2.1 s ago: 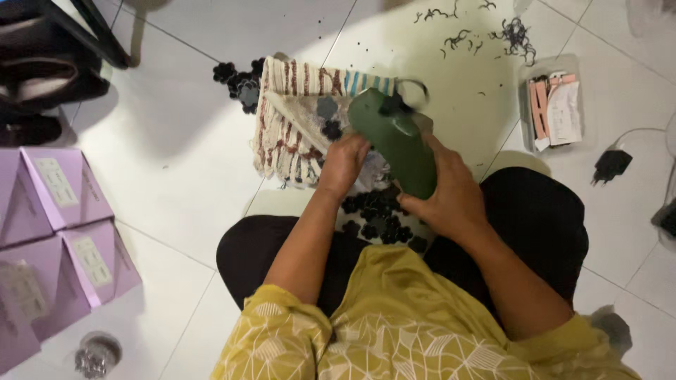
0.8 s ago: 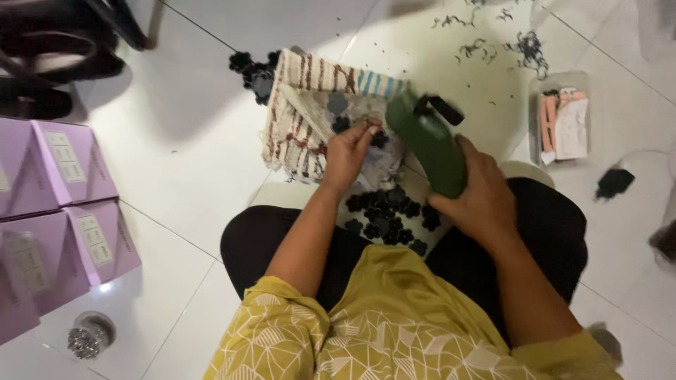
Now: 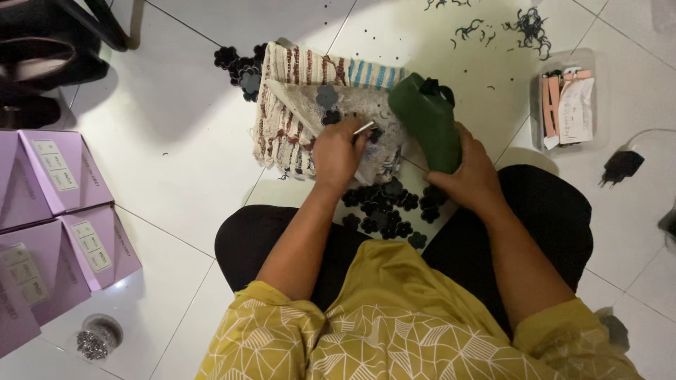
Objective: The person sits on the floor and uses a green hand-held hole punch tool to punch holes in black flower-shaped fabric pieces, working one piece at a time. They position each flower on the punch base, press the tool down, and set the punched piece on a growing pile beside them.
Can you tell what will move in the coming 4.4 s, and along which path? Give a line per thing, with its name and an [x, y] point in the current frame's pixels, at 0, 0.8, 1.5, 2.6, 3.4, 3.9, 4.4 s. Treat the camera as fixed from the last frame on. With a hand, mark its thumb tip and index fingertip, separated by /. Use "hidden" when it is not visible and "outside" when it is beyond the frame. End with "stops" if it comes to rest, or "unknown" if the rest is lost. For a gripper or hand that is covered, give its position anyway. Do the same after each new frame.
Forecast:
thin metal hole punch: [363, 129] [325, 118] [322, 94] [246, 78] [318, 115] [323, 126] [323, 123]
black fabric flower: [375, 133] [335, 119] hidden hidden hidden hidden hidden
grey-black fabric flower: [327, 96] [327, 96] [329, 98] [257, 80] hidden hidden hidden
black fabric flower: hidden hidden hidden hidden [330, 122] [350, 132] [351, 147]
left hand: [367, 133]/[365, 122] [334, 127]/[320, 107] [330, 103]/[324, 85] [269, 85]/[250, 78] [325, 126]/[321, 116] [340, 132]/[332, 123] [333, 131]/[329, 119]
right hand: [430, 177]/[458, 119] [430, 173]/[458, 116] [428, 174]/[457, 116] [435, 173]/[463, 117] [425, 171]/[454, 113] [420, 170]/[447, 112] [416, 172]/[446, 112]

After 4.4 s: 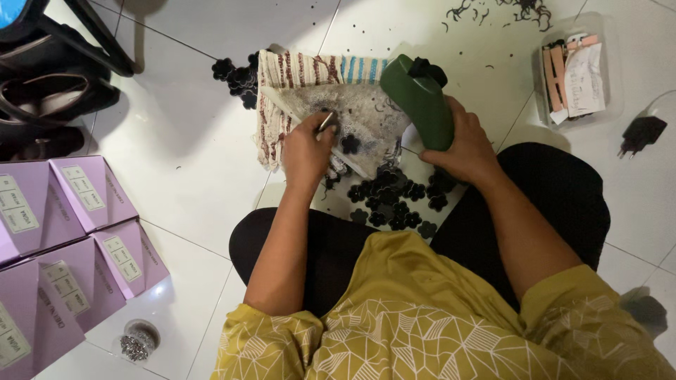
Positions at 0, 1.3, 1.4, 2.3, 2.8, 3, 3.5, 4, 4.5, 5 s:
green shoe last: [419, 101] [420, 100] [420, 100] [426, 102] [425, 100] [422, 101] [364, 107] [580, 95] [435, 62] [397, 103]
thin metal hole punch: [325, 121] [320, 121] [312, 120] [307, 101] [324, 106] [335, 106] hidden hidden hidden [338, 100]
black fabric flower: [328, 118] [373, 142] stops
left hand: [336, 128]/[331, 117] [310, 117]/[313, 101] [307, 113]/[304, 99] [316, 98]/[313, 85] [333, 113]/[335, 106] [340, 113]/[340, 102] [349, 110]/[347, 101] [356, 106]/[352, 91] [357, 108]/[357, 94] [347, 103]/[344, 95]
right hand: [424, 160]/[450, 96] [425, 160]/[449, 95] [426, 159]/[450, 93] [430, 161]/[455, 96] [429, 158]/[454, 93] [432, 160]/[453, 94] [385, 162]/[402, 102] [417, 154]/[428, 117] [414, 165]/[436, 108] [411, 161]/[430, 91]

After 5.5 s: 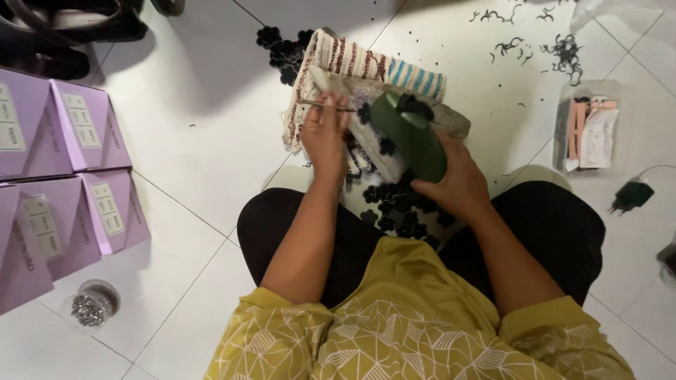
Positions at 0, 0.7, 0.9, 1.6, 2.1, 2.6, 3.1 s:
green shoe last: [409, 135] [421, 117] [419, 118] [485, 97] [434, 136] [411, 161] [419, 171]
thin metal hole punch: [325, 106] [363, 126] [365, 126] hidden hidden hidden hidden
left hand: [332, 101]/[336, 92] [371, 130]/[376, 122] [373, 131]/[377, 123] [388, 146]/[392, 132] [380, 148]/[386, 133] [381, 148]/[379, 145] [379, 133]/[382, 125]
right hand: [414, 186]/[438, 127] [415, 172]/[448, 114] [414, 172]/[446, 114] [448, 175]/[505, 121] [424, 204]/[461, 155] [411, 217]/[442, 159] [421, 223]/[451, 164]

